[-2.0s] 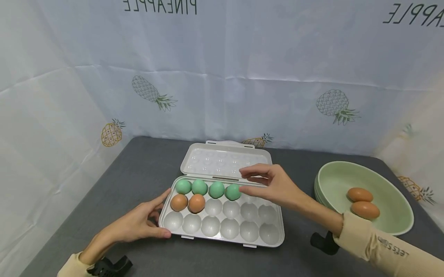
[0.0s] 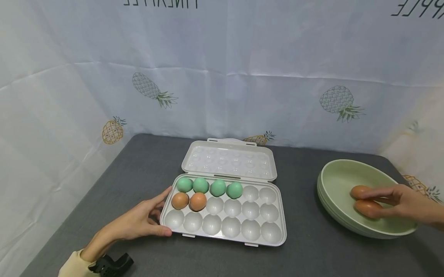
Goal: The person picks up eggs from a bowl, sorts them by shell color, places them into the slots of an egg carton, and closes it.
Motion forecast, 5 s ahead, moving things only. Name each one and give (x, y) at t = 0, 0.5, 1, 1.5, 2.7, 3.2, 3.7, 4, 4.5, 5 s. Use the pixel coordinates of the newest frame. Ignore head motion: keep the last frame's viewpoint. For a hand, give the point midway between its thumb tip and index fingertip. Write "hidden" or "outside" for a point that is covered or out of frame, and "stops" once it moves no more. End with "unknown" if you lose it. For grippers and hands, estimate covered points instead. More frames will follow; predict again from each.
brown egg: (368, 209) (365, 207) (357, 205) (339, 197) (335, 183) (320, 167) (289, 170) (276, 172) (255, 179) (229, 190)
right hand: (369, 206) (368, 209) (357, 207) (341, 198) (339, 181) (324, 166) (288, 168) (274, 172) (253, 180) (224, 193)

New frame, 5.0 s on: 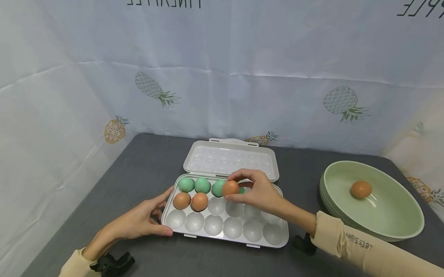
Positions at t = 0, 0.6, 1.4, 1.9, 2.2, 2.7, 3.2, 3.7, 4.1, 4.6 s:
brown egg: (231, 190) (216, 205) stops
brown egg: (361, 189) (361, 189) (361, 189) (361, 189) (361, 189) (361, 189) (361, 189) (361, 189) (361, 191) (351, 192)
right hand: (226, 193) (211, 210) (216, 204) (257, 188) (300, 176) (345, 173) (363, 179) (364, 186) (358, 191) (350, 191)

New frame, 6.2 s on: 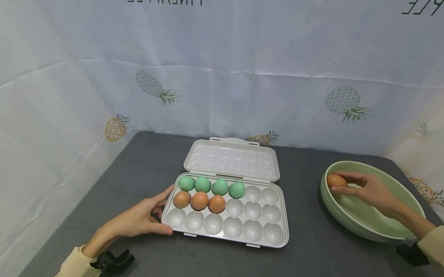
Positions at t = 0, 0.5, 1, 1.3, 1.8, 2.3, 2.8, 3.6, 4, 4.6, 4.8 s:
brown egg: (336, 182) (334, 167) (306, 170) (287, 176) (254, 191) (237, 207) stops
left hand: (170, 208) (170, 208) (170, 208) (170, 209) (169, 209) (170, 208) (170, 208) (171, 208) (169, 186) (173, 182) (173, 182)
right hand: (338, 183) (337, 167) (305, 171) (285, 177) (254, 193) (235, 209) (233, 209) (281, 187) stops

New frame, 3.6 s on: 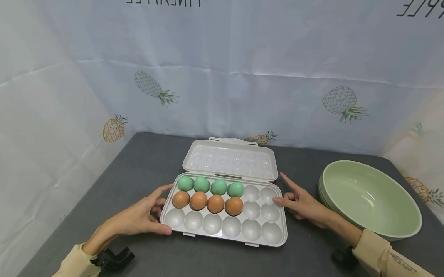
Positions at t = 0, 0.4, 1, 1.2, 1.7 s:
left hand: (170, 208) (168, 186) stops

